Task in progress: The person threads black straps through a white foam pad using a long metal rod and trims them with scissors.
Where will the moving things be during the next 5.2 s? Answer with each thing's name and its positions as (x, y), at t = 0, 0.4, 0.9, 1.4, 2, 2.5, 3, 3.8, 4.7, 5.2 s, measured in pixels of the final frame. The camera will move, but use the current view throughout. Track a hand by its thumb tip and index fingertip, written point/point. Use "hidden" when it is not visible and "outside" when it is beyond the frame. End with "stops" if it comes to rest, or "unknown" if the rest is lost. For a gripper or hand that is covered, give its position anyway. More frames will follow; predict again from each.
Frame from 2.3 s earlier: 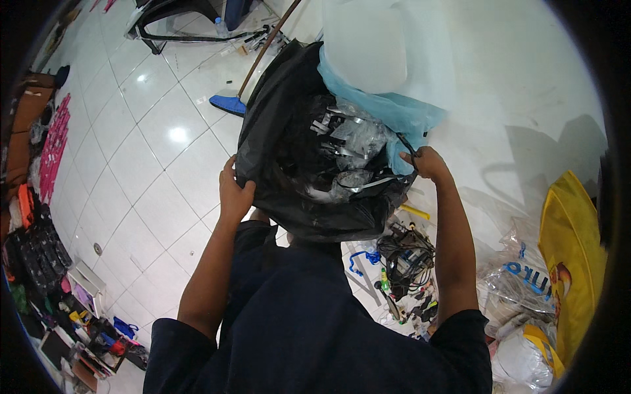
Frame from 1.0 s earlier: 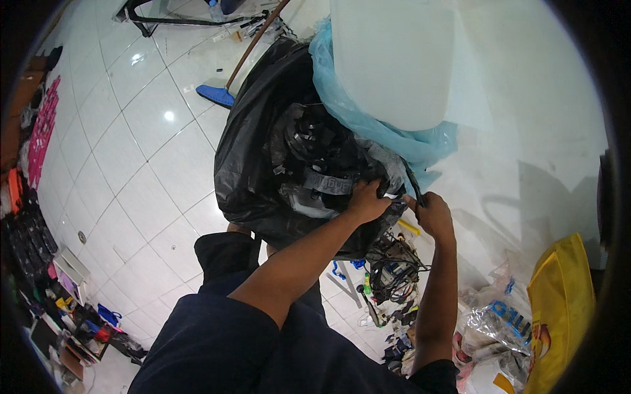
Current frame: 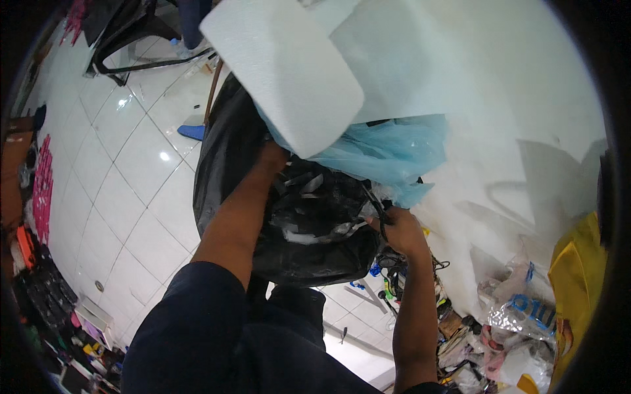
large black scissors: (379, 207) (375, 217) (373, 225) (382, 274) (405, 217) (395, 183) (351, 246) (392, 208) hidden hidden
black fabric straps: hidden (298, 189) (331, 218) (463, 249) hidden (491, 39) hidden hidden (51, 354) (69, 359)
black trash bag: (291, 197) (296, 199) (302, 204) (306, 191) (308, 204) stops
left hand: (284, 149)/(284, 141) (282, 176)/(278, 167) (342, 186)/(337, 175) (576, 128)/(556, 112) unknown
right hand: (370, 218)/(390, 226) (365, 229)/(383, 235) (364, 239)/(378, 236) (367, 287)/(381, 278) (343, 219)/(391, 204) (350, 201)/(369, 194) (336, 241)/(359, 231) (289, 285)/(378, 222) (595, 205)/(591, 139) unknown

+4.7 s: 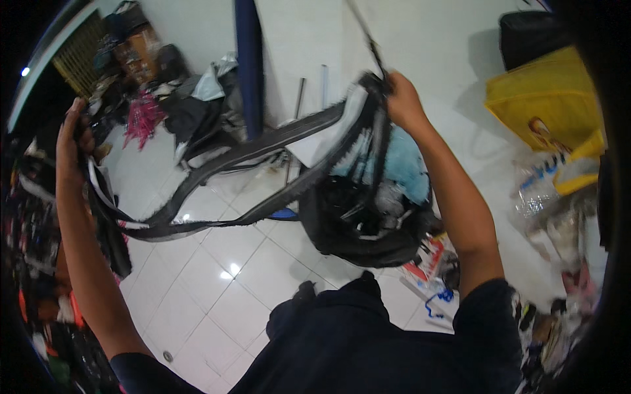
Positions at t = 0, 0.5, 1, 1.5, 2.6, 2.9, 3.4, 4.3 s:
large black scissors: (377, 57) (338, 37) (400, 128) hidden (470, 208) (508, 297) (541, 355) (483, 387)
black fabric straps: (237, 177) (281, 149) (244, 163) (266, 164) (400, 153) (411, 208) (456, 267) (428, 319)
left hand: (77, 106)/(86, 98) (180, 57)/(186, 53) (35, 230)/(33, 220) (71, 178)/(77, 169) (368, 71)/(368, 77) (359, 100)/(359, 100) (346, 152)/(352, 126) (345, 191)/(352, 195)
right hand: (371, 88)/(375, 82) (342, 72)/(349, 63) (403, 138)/(405, 131) outside (465, 241)/(474, 230) (483, 322)/(495, 319) (527, 348)/(530, 346) (470, 385)/(470, 382)

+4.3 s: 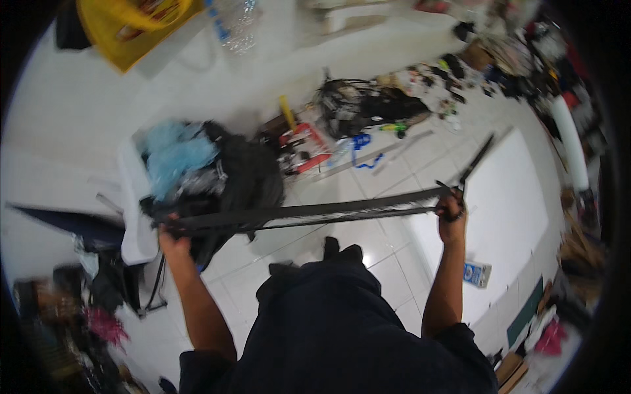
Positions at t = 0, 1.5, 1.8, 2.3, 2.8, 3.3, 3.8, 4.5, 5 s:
large black scissors: (464, 177) (136, 199) (142, 144) (206, 70) (251, 52) (243, 41) (166, 137) (153, 147) (218, 155)
black fabric straps: (296, 214) (97, 303) (121, 320) (119, 256) (88, 162) (150, 132) (164, 189) (167, 187) (156, 133)
right hand: (445, 194)/(444, 189) (160, 222)/(159, 205) (166, 165)/(161, 150) (219, 107)/(218, 88) (255, 93)/(267, 80) (223, 97)/(232, 76) (176, 182)/(187, 168) (171, 189)/(176, 170) (195, 186)/(215, 184)

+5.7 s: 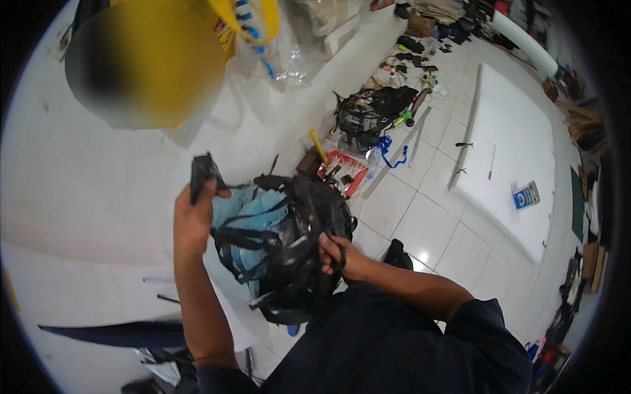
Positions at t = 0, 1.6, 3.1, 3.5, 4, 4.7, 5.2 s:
large black scissors: (327, 246) (259, 273) (525, 142) (512, 97) (492, 74) (512, 121) (502, 141)
black fabric straps: (222, 202) (199, 345) (491, 130) (502, 89) (489, 73) (479, 55) (467, 90)
right hand: (322, 235)/(321, 253) (267, 278)/(280, 291) (524, 144)/(520, 149) (510, 93)/(510, 98) (493, 74)/(495, 78) (506, 114)/(509, 121) (497, 138)/(499, 141)

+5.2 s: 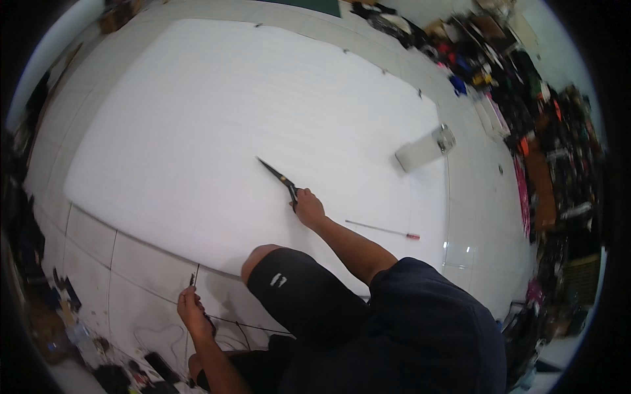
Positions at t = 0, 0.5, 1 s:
large black scissors: (285, 181) (282, 194) (282, 194)
black fabric straps: (209, 320) (198, 317) (151, 323)
long metal rod with red handle: (385, 230) (385, 230) (374, 214)
left hand: (191, 287)/(194, 288) (173, 288)/(176, 290) (108, 295)/(109, 293)
right hand: (294, 201)/(300, 197) (379, 225)/(380, 212) (386, 225)/(386, 223)

